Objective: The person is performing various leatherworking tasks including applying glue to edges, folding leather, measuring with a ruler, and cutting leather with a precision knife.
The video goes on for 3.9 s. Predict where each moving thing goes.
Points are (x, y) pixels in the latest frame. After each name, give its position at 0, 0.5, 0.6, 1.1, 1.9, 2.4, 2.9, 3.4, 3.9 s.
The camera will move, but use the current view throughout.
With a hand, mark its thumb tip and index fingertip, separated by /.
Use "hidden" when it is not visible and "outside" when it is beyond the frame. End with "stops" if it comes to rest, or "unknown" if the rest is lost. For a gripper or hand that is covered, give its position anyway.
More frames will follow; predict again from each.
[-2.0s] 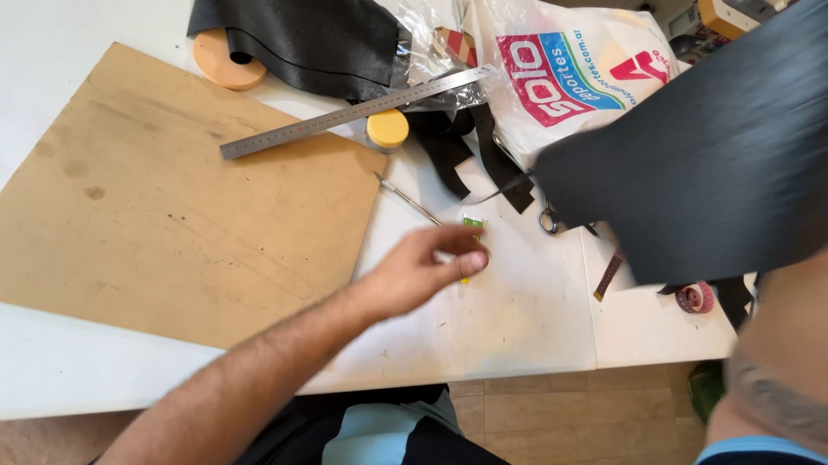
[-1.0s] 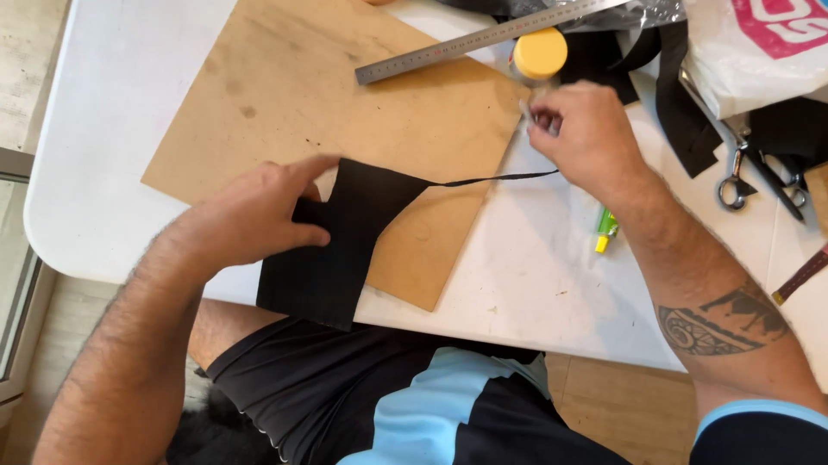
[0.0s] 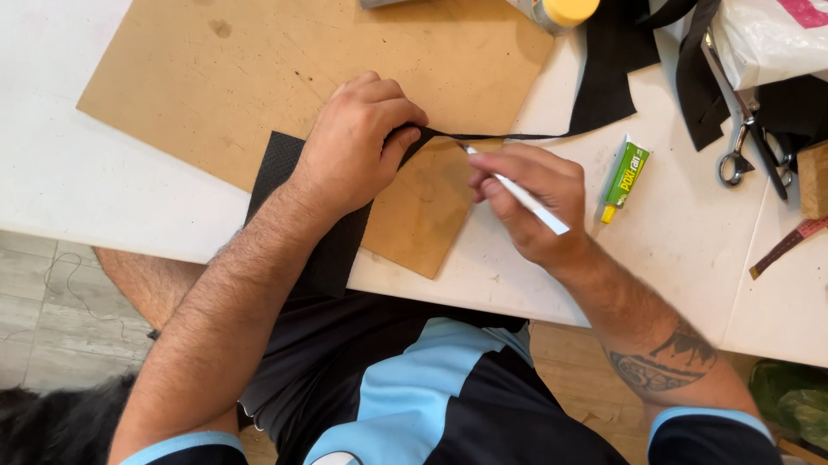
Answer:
black textured leather piece: (323, 226) (333, 221) (343, 215) (445, 229) (460, 240) (466, 229) (453, 210) (449, 225) (453, 227)
silver precision knife: (515, 190) (483, 180) (485, 183) (545, 196) (573, 195) (567, 202) (676, 174) (571, 221) (577, 225)
left hand: (414, 127)/(421, 125) (409, 123)/(414, 82) (413, 124)/(413, 53) (479, 148)/(442, 8) (499, 141)/(402, 9) (500, 146)/(354, 9) (451, 140)/(288, 17) (461, 159)/(339, 14) (475, 157)/(348, 9)
right hand: (490, 175)/(472, 162) (472, 166)/(453, 149) (477, 171)/(459, 152) (535, 192)/(516, 163) (570, 182)/(532, 152) (567, 198)/(536, 165) (686, 172)/(659, 141) (563, 203)/(532, 189) (565, 212)/(530, 192)

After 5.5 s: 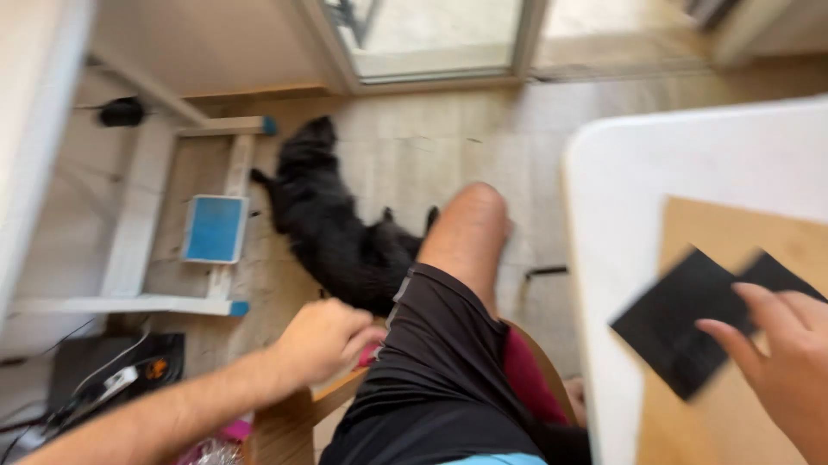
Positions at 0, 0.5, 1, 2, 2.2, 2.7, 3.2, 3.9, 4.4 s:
black textured leather piece: (699, 316) (746, 326) stops
left hand: (388, 337)/(355, 343) (328, 413)/(337, 382) (386, 416)/(398, 401) (350, 335)/(347, 323) (311, 334)/(311, 323) (318, 204)/(312, 196) (112, 8)/(105, 6) (121, 9)/(127, 5) outside
right hand: (700, 324)/(733, 293) (546, 206)/(559, 176) (533, 210)/(555, 173) (555, 221)/(567, 198) (558, 214)/(574, 203) (581, 177)/(598, 184) unknown

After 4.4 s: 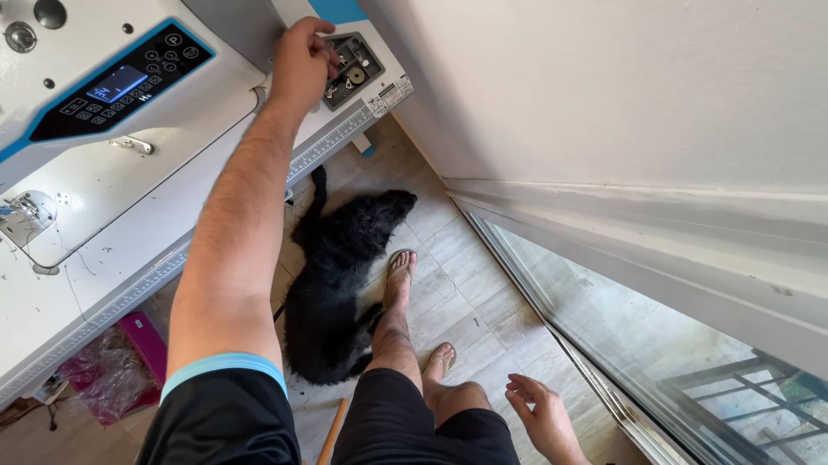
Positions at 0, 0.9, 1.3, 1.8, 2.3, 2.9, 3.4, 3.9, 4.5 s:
left hand: (322, 58)/(337, 35) (325, 100)/(330, 102) (330, 62)/(335, 63) (423, 252)/(427, 263) outside outside outside outside outside
right hand: (508, 393)/(508, 380) (510, 395)/(510, 382) (503, 409)/(503, 396) (502, 447)/(504, 431) outside outside outside outside outside

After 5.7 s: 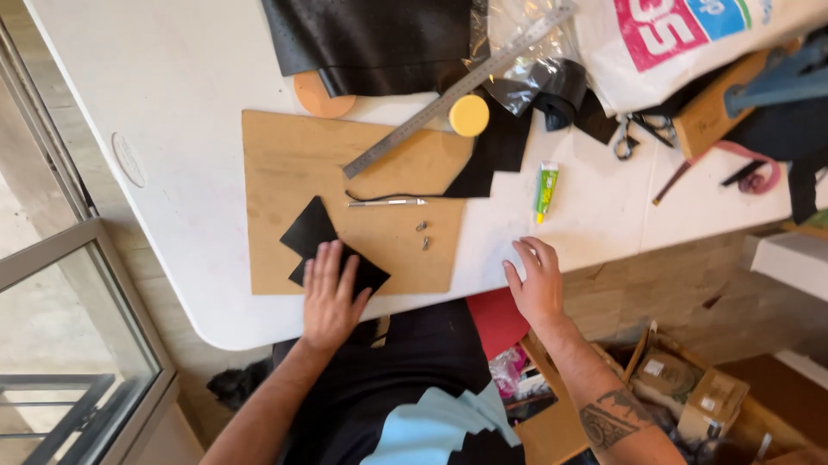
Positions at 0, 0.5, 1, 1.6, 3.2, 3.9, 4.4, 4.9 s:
black pen: hidden hidden (654, 135) (654, 135) (654, 135) (649, 129) (626, 168) (602, 211)
left hand: (369, 285)/(355, 256) (361, 292)/(340, 259) (366, 285)/(341, 250) (450, 284)/(455, 268) unknown
right hand: (508, 260)/(515, 243) (518, 272)/(512, 241) (523, 282)/(519, 249) (544, 282)/(548, 272) (643, 161)/(653, 153) (657, 139)/(663, 126) unknown

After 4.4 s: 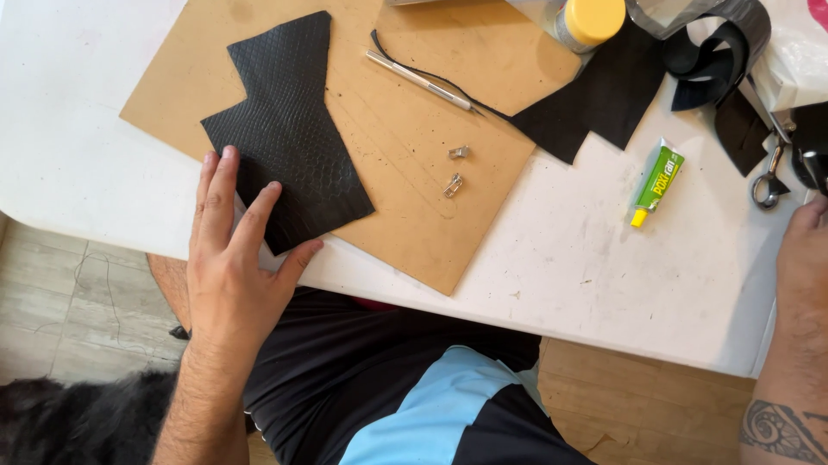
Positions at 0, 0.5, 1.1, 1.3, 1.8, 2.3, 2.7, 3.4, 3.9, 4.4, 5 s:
black textured leather piece: (287, 136) (292, 128) (314, 121) (326, 116) (338, 100) (338, 100) (338, 100) (338, 100) (315, 113) (320, 126) (318, 137)
black pen: (784, 191) (765, 219) (653, 254) (596, 250) (516, 212) (539, 192) (581, 185) (578, 333) (659, 313) (650, 306) (624, 288)
steel ruler: hidden hidden hidden hidden hidden hidden hidden (504, 301) (593, 286) (592, 284) (575, 275)
left hand: (321, 234)/(275, 187) (330, 225)/(294, 190) (359, 203)/(324, 177) (376, 204)/(334, 175) (452, 186)/(440, 190) (464, 50)/(450, 39) outside/(355, 10) (311, 304)/(322, 305) (389, 189)/(358, 140) (343, 208)/(361, 170) (349, 211)/(344, 187)

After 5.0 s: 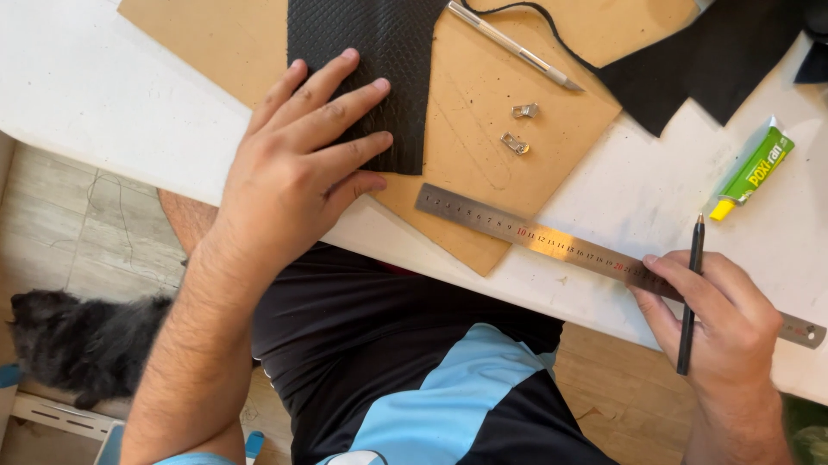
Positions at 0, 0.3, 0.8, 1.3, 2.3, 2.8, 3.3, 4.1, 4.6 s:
black textured leather piece: (362, 71) (361, 75) (358, 90) stops
black pen: (691, 294) (694, 292) (718, 317) (699, 319) stops
steel ruler: (618, 265) (618, 263) (635, 264) (631, 253) stops
left hand: (388, 168)/(386, 139) (376, 150)/(381, 158) (477, 185)/(468, 188) (505, 180)/(496, 182) (501, 181)/(495, 182) (501, 185)/(491, 185) stops
right hand: (639, 279)/(655, 262) (640, 275)/(659, 258) (660, 293)/(687, 278) (650, 297)/(673, 283) stops

